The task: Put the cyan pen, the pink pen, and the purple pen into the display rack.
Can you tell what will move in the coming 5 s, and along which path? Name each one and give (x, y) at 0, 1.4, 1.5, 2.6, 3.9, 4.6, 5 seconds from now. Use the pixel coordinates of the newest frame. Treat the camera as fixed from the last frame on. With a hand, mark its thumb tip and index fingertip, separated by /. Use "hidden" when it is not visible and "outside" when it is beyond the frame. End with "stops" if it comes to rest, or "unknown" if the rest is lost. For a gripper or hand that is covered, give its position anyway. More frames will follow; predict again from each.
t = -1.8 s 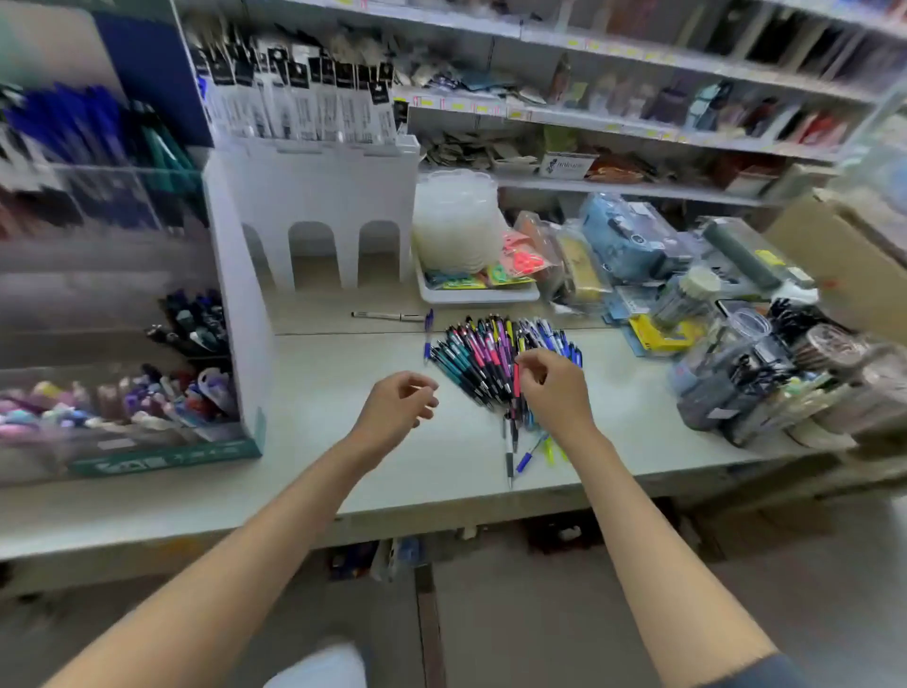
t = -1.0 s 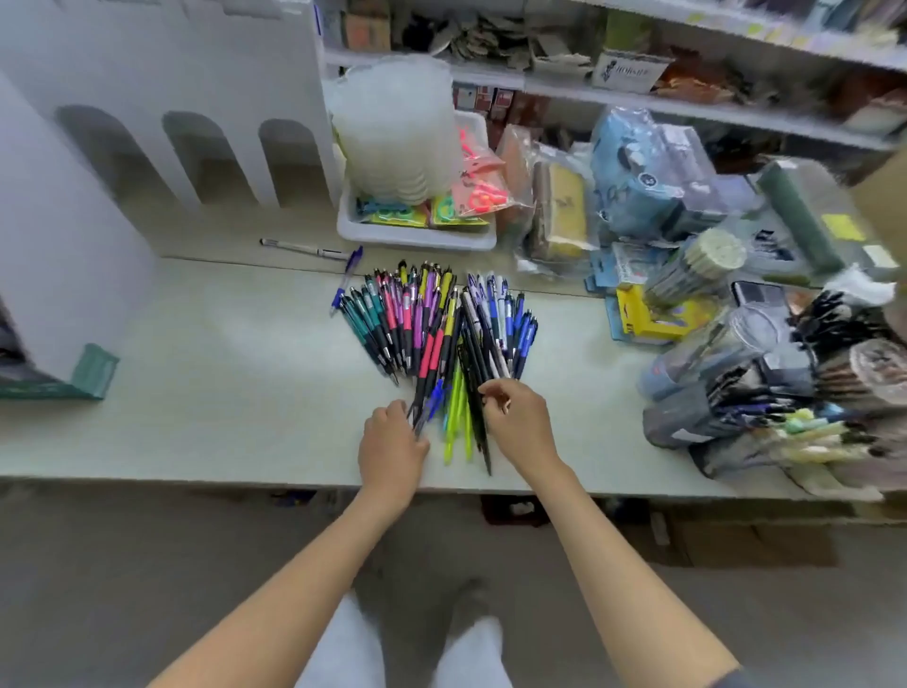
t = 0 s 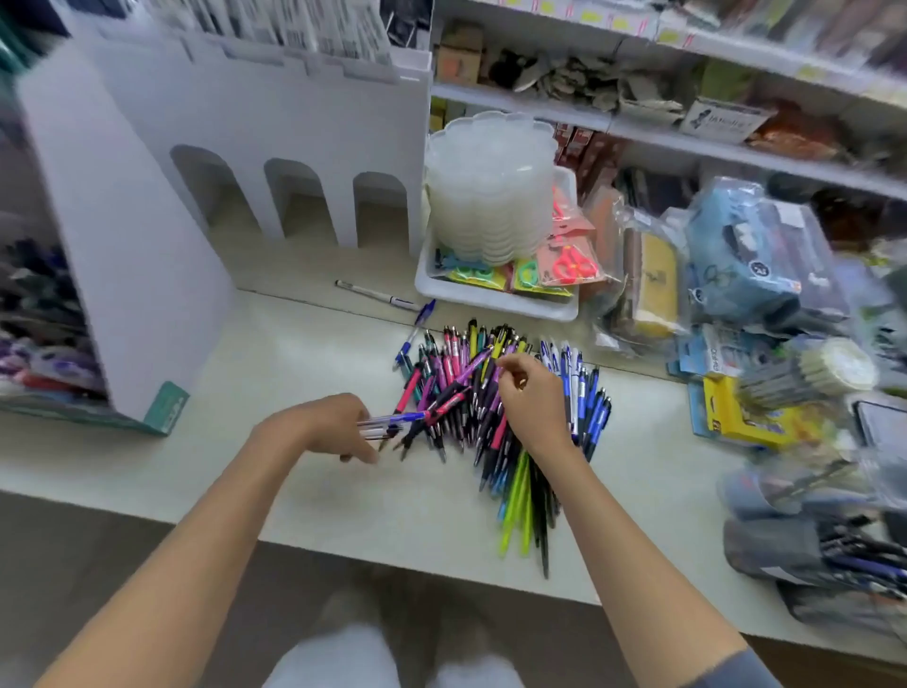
bunch of assorted pens: (432, 390) (433, 382) (435, 381) (444, 369) (372, 286) (199, 335) outside
cyan pens: hidden hidden hidden hidden hidden (217, 328) outside
blue pen: (394, 420) (426, 381) (425, 381) hidden hidden (175, 294) outside
left hand: (378, 454)/(361, 447) (432, 391)/(403, 372) (428, 385)/(422, 383) (470, 377)/(432, 380) (408, 296)/(396, 287) (267, 364)/(271, 348) (87, 292)/(76, 285)
right hand: (507, 375)/(493, 366) (495, 351)/(480, 347) (492, 353)/(475, 350) (495, 374)/(499, 349) (452, 325)/(402, 326) (203, 314)/(217, 235) outside

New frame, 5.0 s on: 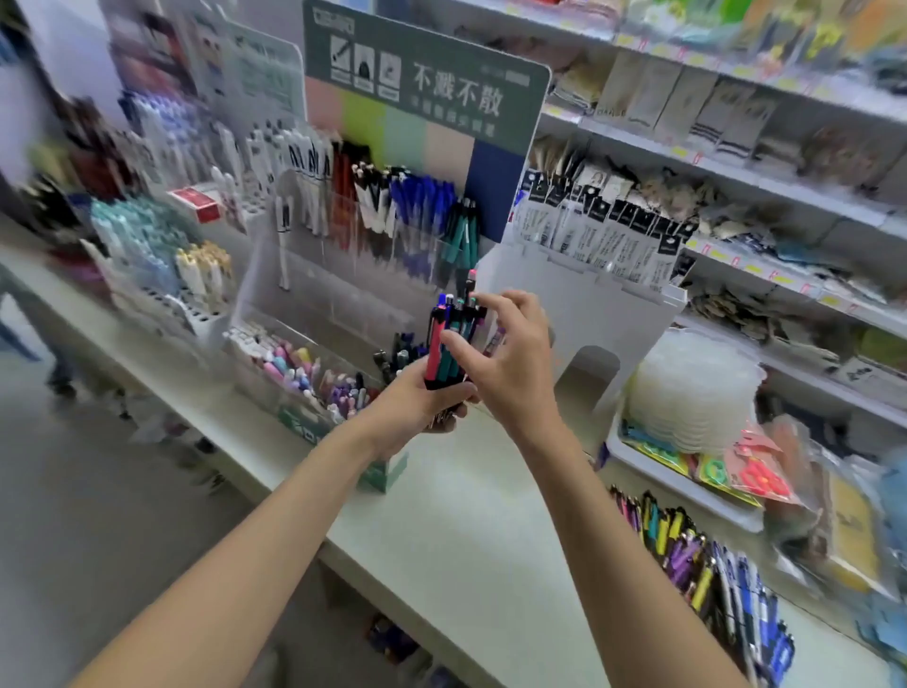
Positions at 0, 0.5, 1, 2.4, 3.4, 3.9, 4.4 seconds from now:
bunch of assorted pens: (449, 345) (361, 246) (372, 235) (354, 237) (342, 218) (282, 218) (248, 201)
cyan pens: (453, 350) (359, 235) (486, 185) (447, 214) (447, 214) hidden hidden
purple pens: hidden hidden (410, 244) (391, 244) (372, 231) (353, 193) (326, 267)
pair of pink pens: hidden hidden hidden hidden hidden (277, 228) (243, 206)
blue pen: (441, 312) (352, 215) (366, 216) (347, 223) (335, 205) (280, 207) (245, 188)
white and black pen: hidden hidden (371, 228) (352, 237) (345, 221) (289, 215) (253, 199)
left hand: (475, 386)/(473, 380) (366, 286)/(375, 279) (376, 266)/(389, 271) (362, 264)/(374, 259) (358, 242)/(379, 245) (301, 246)/(318, 240) (261, 225)/(285, 233)
right hand: (445, 335)/(470, 300) (370, 222)/(381, 204) (531, 167)/(553, 149) (420, 269)/(440, 266) (359, 247)/(367, 238) (369, 175)/(381, 157) (316, 239)/(327, 217)

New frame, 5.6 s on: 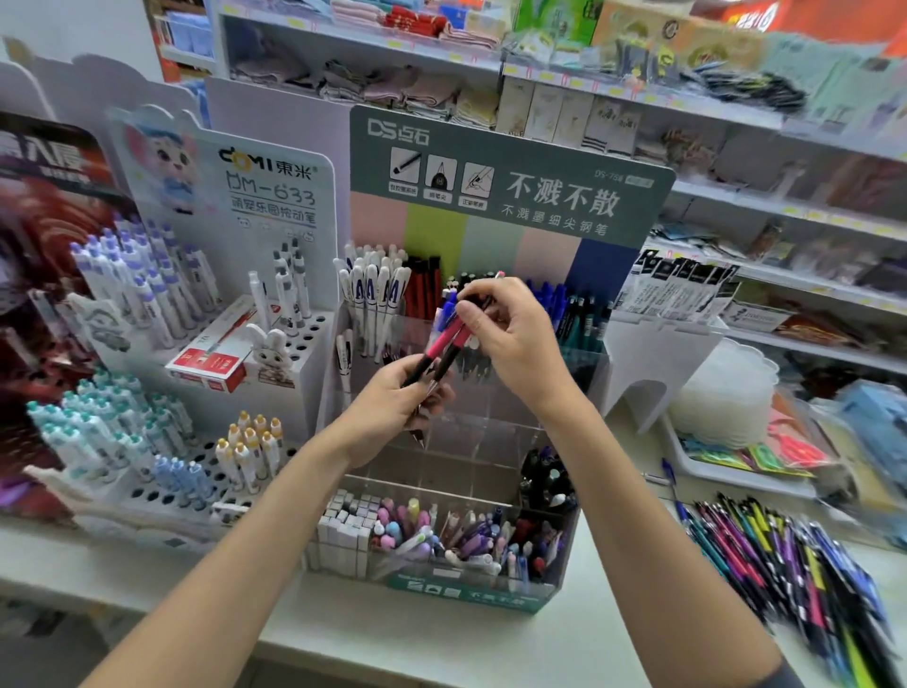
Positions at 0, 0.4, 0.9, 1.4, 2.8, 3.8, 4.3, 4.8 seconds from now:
bunch of assorted pens: (434, 348) (372, 337) (394, 335) (392, 339) hidden hidden hidden hidden
pair of pink pens: (445, 345) (498, 316) (471, 362) (444, 392) (460, 398) stops
blue pen: (444, 316) (368, 327) (391, 325) (389, 327) (431, 323) (567, 291) hidden hidden
white and black pen: hidden (377, 341) (398, 341) (396, 341) (489, 311) hidden hidden hidden
left hand: (445, 371)/(453, 375) (387, 367)/(407, 366) (405, 366)/(424, 364) (402, 374)/(420, 371) (431, 355)/(447, 355) (442, 342)/(462, 346) (449, 343)/(470, 347) (636, 442)/(656, 449)
right hand: (458, 307)/(455, 300) (514, 293)/(512, 289) (465, 341)/(466, 331) (443, 382)/(449, 345) (490, 295)/(492, 268) (564, 277)/(572, 247) (542, 317)/(574, 256) (742, 473)/(730, 455)

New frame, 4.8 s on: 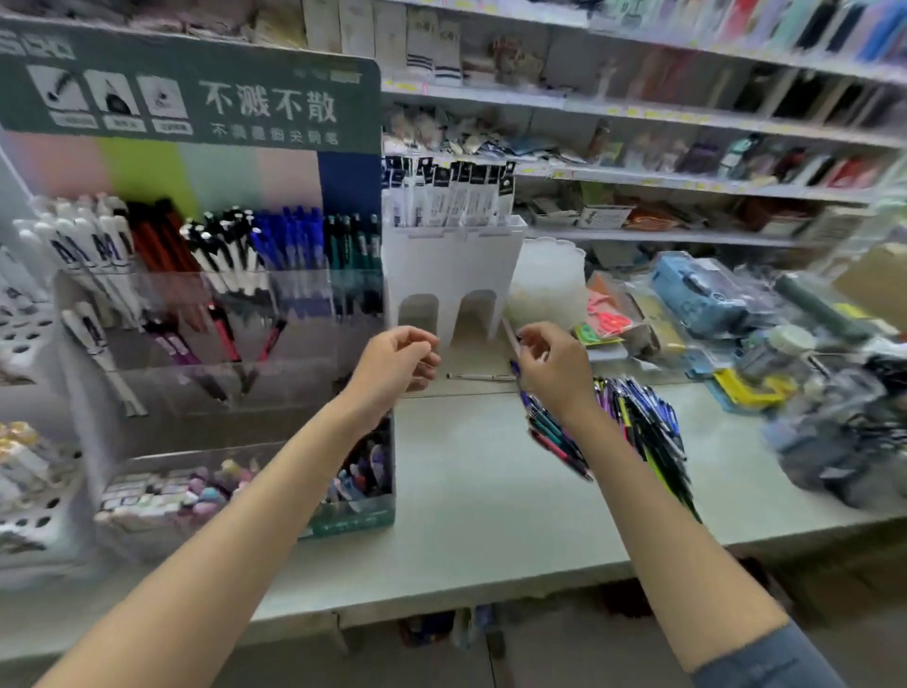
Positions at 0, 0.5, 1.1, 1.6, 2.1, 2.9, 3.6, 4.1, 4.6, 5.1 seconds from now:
bunch of pink, cyan and purple pens: (553, 440) (553, 440) (551, 419) (547, 421) (549, 419) (540, 422) (553, 373) (428, 361) (253, 325) (237, 339)
few pink pens: hidden hidden hidden hidden hidden hidden hidden (437, 348) (260, 310) (245, 322)
left hand: (421, 347)/(438, 348) (548, 460)/(535, 465) (580, 414)/(523, 428) (574, 420)/(546, 429) (573, 422)/(561, 429) (562, 424)/(558, 427) (598, 377)/(582, 368) (471, 372)/(463, 362) (283, 354)/(287, 333) (261, 374)/(273, 357)
right hand: (527, 351)/(517, 339) (643, 431)/(628, 421) (630, 412)/(619, 401) (615, 421)/(605, 397) (615, 421)/(605, 398) (615, 416)/(606, 398) (599, 367)/(564, 373) (455, 331)/(438, 294) (267, 297)/(275, 245) (236, 301)/(234, 282)

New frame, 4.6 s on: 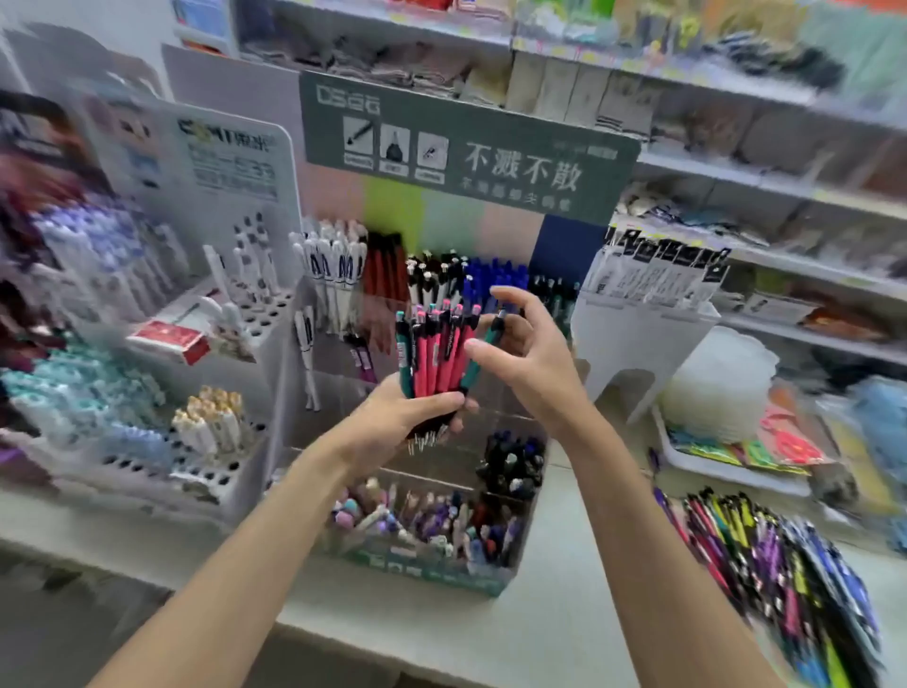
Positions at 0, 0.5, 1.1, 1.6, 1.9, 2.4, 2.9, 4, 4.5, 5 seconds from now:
bunch of pink, cyan and purple pens: (437, 362) (415, 370) (321, 361) (326, 359) (335, 357) (373, 359) (376, 357) (353, 361) (380, 359) (396, 359)
few pink pens: (451, 352) (437, 361) (445, 303) (422, 376) (409, 371) hidden hidden hidden hidden hidden
single pink pen: hidden hidden (335, 351) (333, 348) (342, 348) (380, 355) (399, 350) (405, 378) hidden hidden
left hand: (460, 400)/(467, 379) (437, 414)/(448, 398) (349, 400)/(360, 385) (353, 394)/(363, 379) (365, 395)/(374, 377) (409, 393)/(407, 392) (404, 381)/(407, 387) (369, 385)/(382, 377) (396, 390)/(414, 390) (410, 385)/(431, 387)
right hand: (466, 345)/(485, 296) (438, 341)/(440, 322) (478, 278)/(481, 254) (435, 356)/(426, 331) (427, 358)/(425, 321) (365, 348)/(386, 291) (395, 337)/(416, 286) (427, 342)/(431, 308) (399, 329)/(415, 285) (433, 319)/(455, 280)

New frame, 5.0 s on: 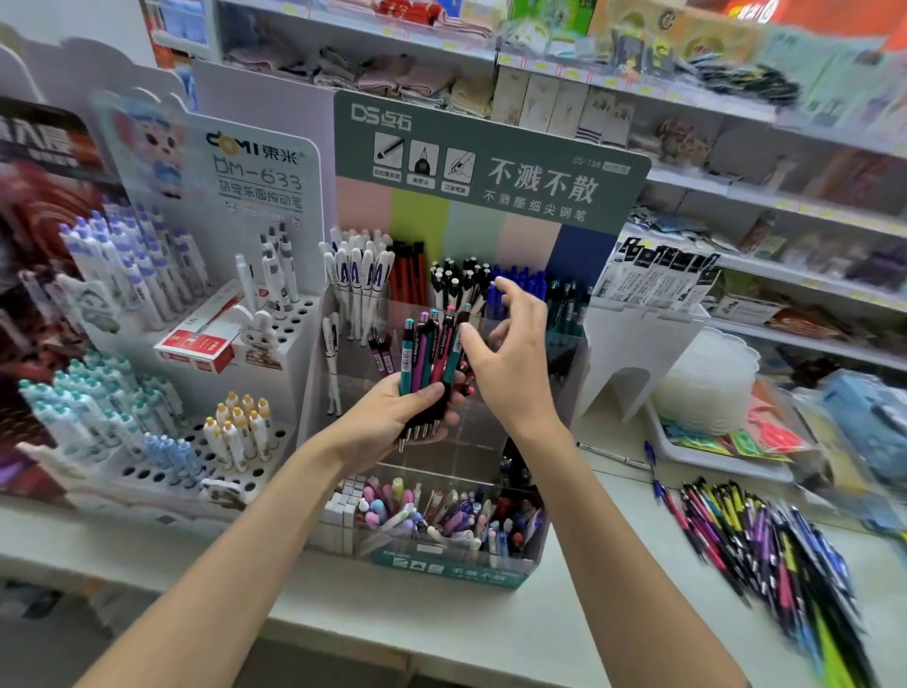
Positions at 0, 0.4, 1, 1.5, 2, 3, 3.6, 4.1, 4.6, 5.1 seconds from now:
bunch of pink, cyan and purple pens: (429, 362) (453, 368) (473, 368) (486, 353) (493, 357) (505, 333) (528, 327) (493, 308) stops
few cyan pens: hidden (473, 371) (469, 378) (496, 367) (498, 372) (518, 338) (553, 339) (623, 286) (583, 287) (589, 298)
left hand: (445, 386)/(463, 388) (473, 391)/(484, 400) (500, 381)/(492, 398) (489, 370)/(491, 385) (498, 368)/(510, 385) (505, 340)/(523, 347) (541, 342)/(547, 351) (502, 325)/(515, 329) stops
right hand: (466, 323)/(485, 287) (477, 335)/(488, 304) (466, 348)/(482, 310) (493, 351)/(492, 297) (500, 347)/(496, 313) (523, 309)/(529, 290) (542, 311)/(549, 310) (637, 258)/(655, 235) (572, 282)/(577, 255) (574, 265)/(606, 242)

